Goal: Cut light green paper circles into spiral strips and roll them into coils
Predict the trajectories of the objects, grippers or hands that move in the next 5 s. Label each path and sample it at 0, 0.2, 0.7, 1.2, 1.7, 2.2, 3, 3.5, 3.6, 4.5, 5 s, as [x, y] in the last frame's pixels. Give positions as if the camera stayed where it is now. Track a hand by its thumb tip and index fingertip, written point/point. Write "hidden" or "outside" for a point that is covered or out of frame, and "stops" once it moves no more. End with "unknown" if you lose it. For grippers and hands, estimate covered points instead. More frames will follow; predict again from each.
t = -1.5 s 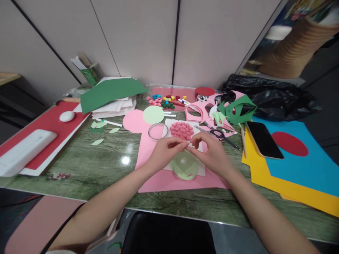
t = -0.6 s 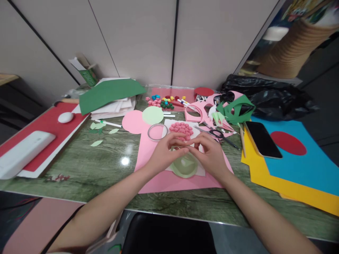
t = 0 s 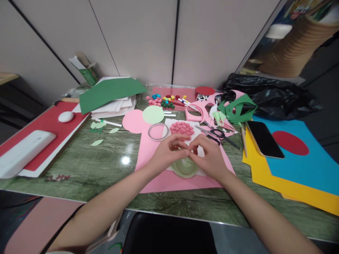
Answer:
left hand: [191, 152]/[189, 139] [188, 148]/[187, 136] [190, 152]/[187, 138] [193, 155]/[190, 140] [188, 150]/[187, 138] [190, 154]/[188, 139] [194, 160]/[191, 143] [190, 153]/[190, 137] [190, 153]/[189, 138] [194, 159]/[192, 143] [187, 154]/[189, 139]
right hand: [187, 149]/[190, 153] [190, 148]/[185, 148] [189, 146]/[184, 147] [187, 149]/[193, 154] [189, 148]/[185, 150] [188, 146]/[185, 147] [184, 153]/[191, 157] [186, 151]/[181, 152] [187, 150]/[179, 152] [189, 152]/[194, 156] [188, 150]/[183, 151]

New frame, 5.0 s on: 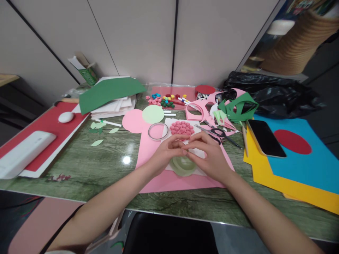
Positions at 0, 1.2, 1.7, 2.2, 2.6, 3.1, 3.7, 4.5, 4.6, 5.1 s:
right hand: [188, 150]/[183, 151] [187, 152]/[192, 156] [188, 148]/[178, 147] [188, 148]/[191, 152] [189, 149]/[192, 156] [189, 147]/[185, 147] [189, 147]/[188, 150] [188, 148]/[185, 148] [188, 148]/[182, 148] [189, 148]/[191, 151]

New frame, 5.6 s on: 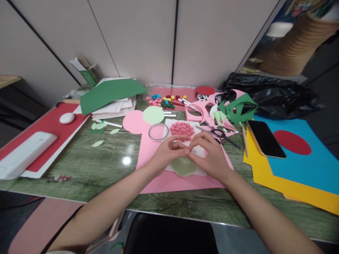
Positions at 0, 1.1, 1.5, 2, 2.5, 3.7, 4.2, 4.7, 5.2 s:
right hand: [189, 149]/[190, 151] [188, 149]/[187, 151] [188, 150]/[190, 155] [189, 148]/[187, 150] [187, 149]/[179, 150] [188, 148]/[184, 148] [189, 148]/[189, 151] [189, 150]/[190, 153] [188, 149]/[178, 148]

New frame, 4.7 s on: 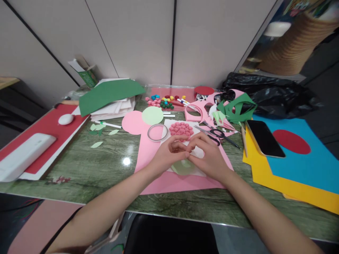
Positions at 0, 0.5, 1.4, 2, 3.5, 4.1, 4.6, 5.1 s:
right hand: [188, 151]/[189, 154] [187, 149]/[177, 148] [187, 150]/[190, 154] [187, 149]/[180, 150] [187, 150]/[180, 150] [190, 146]/[190, 148] [188, 150]/[190, 154] [188, 151]/[188, 153]

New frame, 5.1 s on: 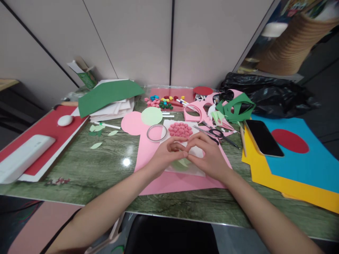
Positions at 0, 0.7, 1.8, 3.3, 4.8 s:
light green paper spiral: [183, 162] [181, 160] [184, 156] stops
left hand: [189, 154]/[187, 142] [177, 147]/[184, 140] [186, 147]/[184, 150] [188, 149]/[189, 147] [191, 152]/[190, 149]
right hand: [186, 151]/[187, 153] [188, 147]/[185, 146] [185, 150]/[187, 151] [188, 148]/[181, 146] [189, 148]/[181, 147]

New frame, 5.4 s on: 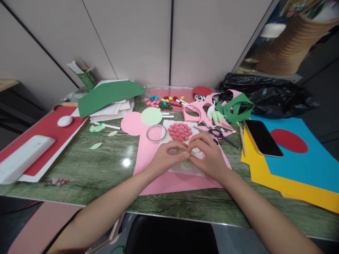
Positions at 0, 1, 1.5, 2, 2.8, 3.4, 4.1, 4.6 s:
right hand: [186, 151]/[188, 154] [187, 150]/[187, 153] [185, 152]/[188, 155] [186, 150]/[179, 150] [188, 150]/[188, 153] [187, 150]/[183, 151] [186, 151]/[187, 154] [185, 152]/[180, 152]

